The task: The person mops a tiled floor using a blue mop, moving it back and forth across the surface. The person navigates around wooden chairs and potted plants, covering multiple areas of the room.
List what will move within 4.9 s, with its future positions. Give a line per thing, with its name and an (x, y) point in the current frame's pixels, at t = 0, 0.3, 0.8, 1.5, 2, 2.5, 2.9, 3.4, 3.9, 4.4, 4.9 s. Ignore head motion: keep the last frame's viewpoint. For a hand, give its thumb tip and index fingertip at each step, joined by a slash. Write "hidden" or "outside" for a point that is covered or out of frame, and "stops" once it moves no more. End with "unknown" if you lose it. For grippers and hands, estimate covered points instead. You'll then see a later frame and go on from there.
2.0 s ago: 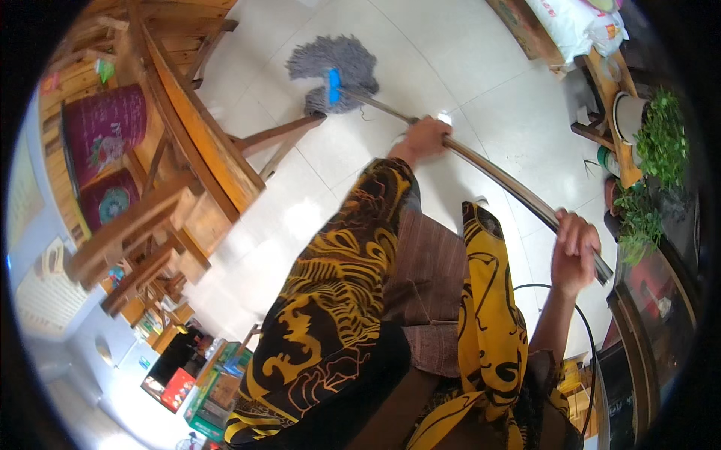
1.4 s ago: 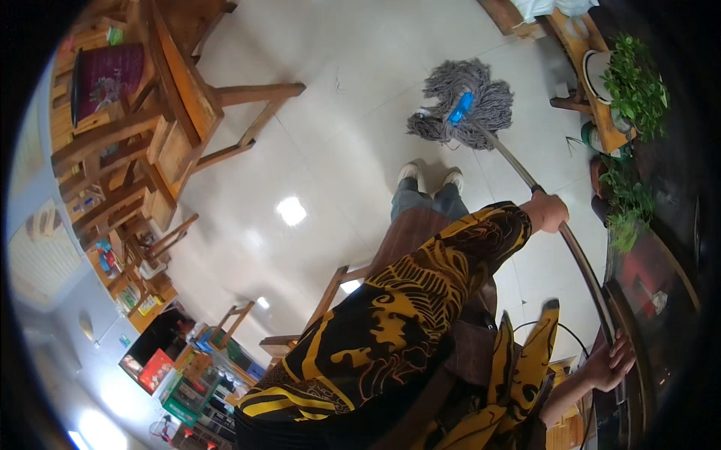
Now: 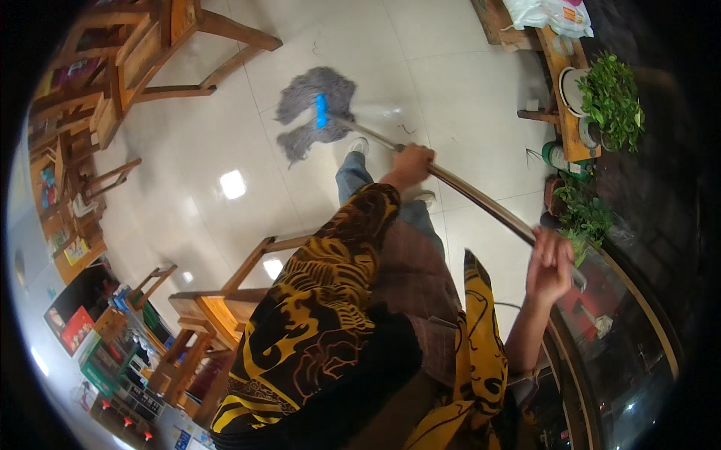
gray string mop with blue clamp and metal handle: (327, 114) (452, 152) (572, 215) (583, 104) (579, 170) (574, 206) (590, 196) (567, 282) (568, 274) (588, 228) (581, 258)
left hand: (427, 168)/(430, 163) (497, 265)/(500, 263) (564, 319)/(562, 315) (542, 149)/(548, 145) (512, 234)/(514, 230) (517, 284)/(517, 281) (533, 256)/(535, 252) (513, 329)/(514, 326) (523, 332)/(522, 328) (533, 281)/(534, 278) (524, 350)/(523, 347)
right hand: (564, 248)/(557, 262) (563, 382)/(554, 387) outside (591, 264)/(581, 263) (539, 366)/(529, 365) (528, 402)/(517, 403) (546, 369)/(538, 369) (517, 420)/(509, 421) (525, 420)/(517, 422) (541, 387)/(534, 386) (522, 444)/(514, 445)

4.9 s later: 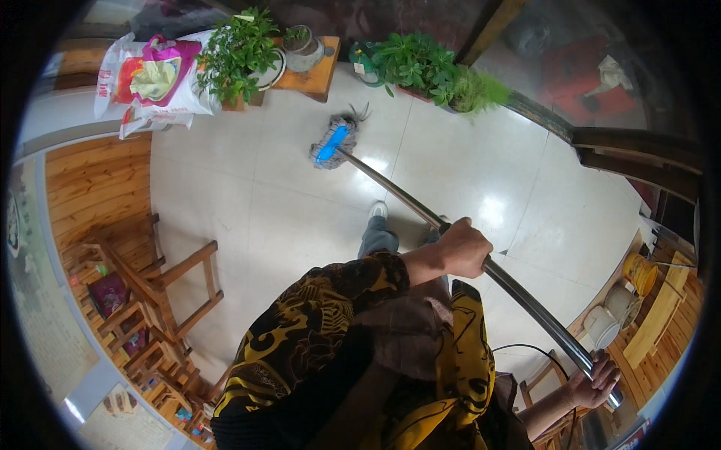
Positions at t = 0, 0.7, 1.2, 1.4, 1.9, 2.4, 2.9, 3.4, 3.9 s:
gray string mop with blue clamp and metal handle: (337, 147) (282, 199) (248, 199) (245, 197) (240, 194) (287, 105) (338, 46) (323, 105) (204, 110)
left hand: (476, 263)/(473, 258) (397, 224)/(390, 220) (337, 197)/(334, 193) (337, 192)/(333, 191) (330, 184)/(325, 182) (387, 121)/(383, 119) (421, 97)/(415, 94) (415, 122)/(414, 119) (292, 102)/(288, 95)
right hand: (613, 379)/(602, 386) (561, 291)/(555, 292) (322, 191)/(351, 201) (317, 166)/(346, 182) (299, 153)/(331, 164) (407, 33)/(414, 55) (518, 106)/(518, 131) (508, 24)/(515, 65) (274, 21)/(282, 44)

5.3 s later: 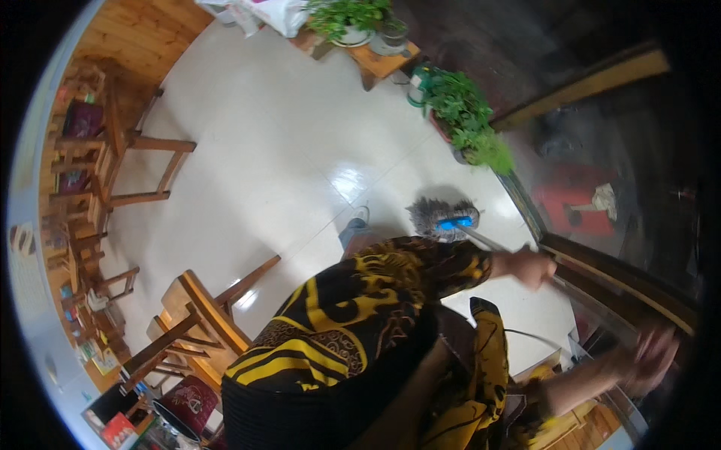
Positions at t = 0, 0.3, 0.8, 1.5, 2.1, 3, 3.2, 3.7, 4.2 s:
gray string mop with blue clamp and metal handle: (457, 225) (396, 226) (281, 169) (212, 108) (309, 145) (261, 103) (220, 121) (173, 180) (228, 187)
left hand: (531, 283)/(536, 274) (519, 230)/(512, 214) (356, 117)/(348, 109) (290, 116)/(286, 113) (397, 214)/(398, 214) (356, 128)/(357, 123) (309, 117)/(308, 112) (242, 174)/(239, 171) (328, 189)/(327, 188)

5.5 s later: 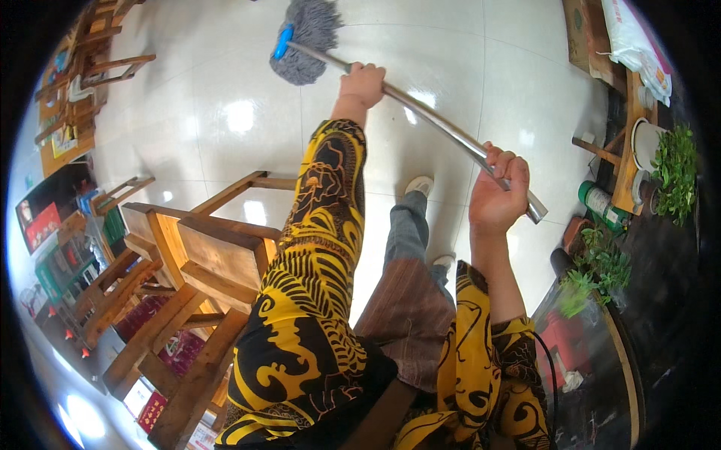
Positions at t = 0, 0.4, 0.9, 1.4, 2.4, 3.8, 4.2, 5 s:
gray string mop with blue clamp and metal handle: (288, 44) (330, 141) (492, 253) (482, 114) (321, 184) (544, 417) (560, 325) (496, 408)
left hand: (383, 90)/(382, 81) (434, 205)/(435, 194) (512, 335)/(513, 332) (525, 248)/(527, 247) (408, 221)/(410, 214) (532, 380)/(534, 380) (507, 321)/(514, 317) (457, 416)/(458, 414)
right hand: (523, 166)/(512, 181) (547, 322)/(539, 330) (533, 442)/(522, 445) (549, 389)/(538, 392) (512, 339)/(504, 343) outside (500, 436)/(495, 433) outside

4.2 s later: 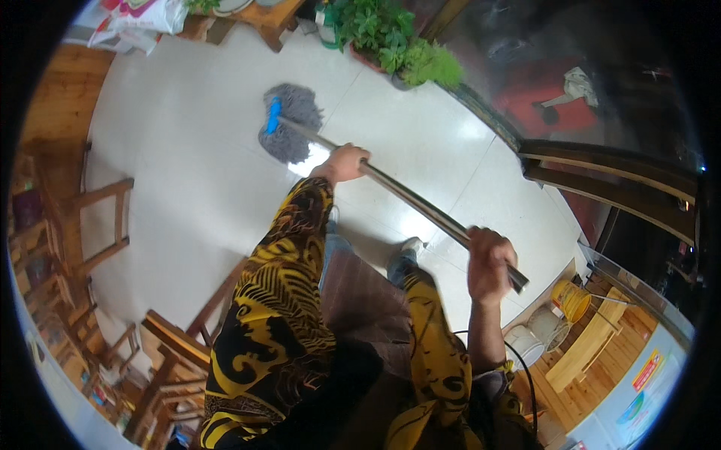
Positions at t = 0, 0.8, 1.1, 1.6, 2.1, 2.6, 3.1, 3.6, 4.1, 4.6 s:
gray string mop with blue clamp and metal handle: (278, 118) (522, 230) (520, 195) (465, 118) (545, 159) (519, 167) (396, 109) (253, 60) (300, 119) (363, 167)
left hand: (366, 174)/(364, 164) (536, 289)/(533, 286) (549, 266)/(547, 263) (483, 171)/(480, 165) (549, 228)/(548, 226) (557, 250)/(558, 249) (484, 171)/(483, 168) (317, 97)/(316, 88) (402, 165)/(400, 160) (485, 190)/(481, 186)
right hand: (501, 256)/(492, 264) (604, 386)/(594, 388) (642, 394)/(631, 391) (619, 240)/(609, 250) (622, 311)/(614, 317) (628, 319)/(622, 327) (630, 221)/(623, 232) (440, 82)/(435, 91) (534, 223)/(529, 225) (639, 285)/(627, 284)

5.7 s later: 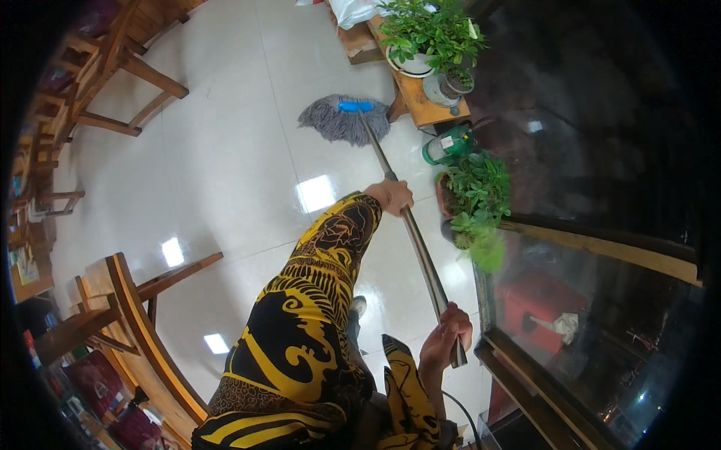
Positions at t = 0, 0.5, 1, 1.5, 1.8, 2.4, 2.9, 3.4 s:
gray string mop with blue clamp and metal handle: (358, 109) (375, 195) (331, 118) (194, 68) (151, 111) (202, 213) (244, 263) (140, 243)
left hand: (399, 216)/(404, 209) (417, 305)/(416, 297) (404, 242)/(406, 238) (272, 105)/(274, 101) (226, 125)/(225, 122) (324, 232)/(322, 230) (394, 291)/(390, 285) (236, 247)/(235, 241)
right hand: (454, 324)/(449, 331) (467, 410)/(461, 410) (488, 343)/(472, 351) (324, 105)/(322, 116) (267, 87)/(268, 96) (435, 239)/(443, 254) outside/(546, 443) (230, 341)/(241, 345)

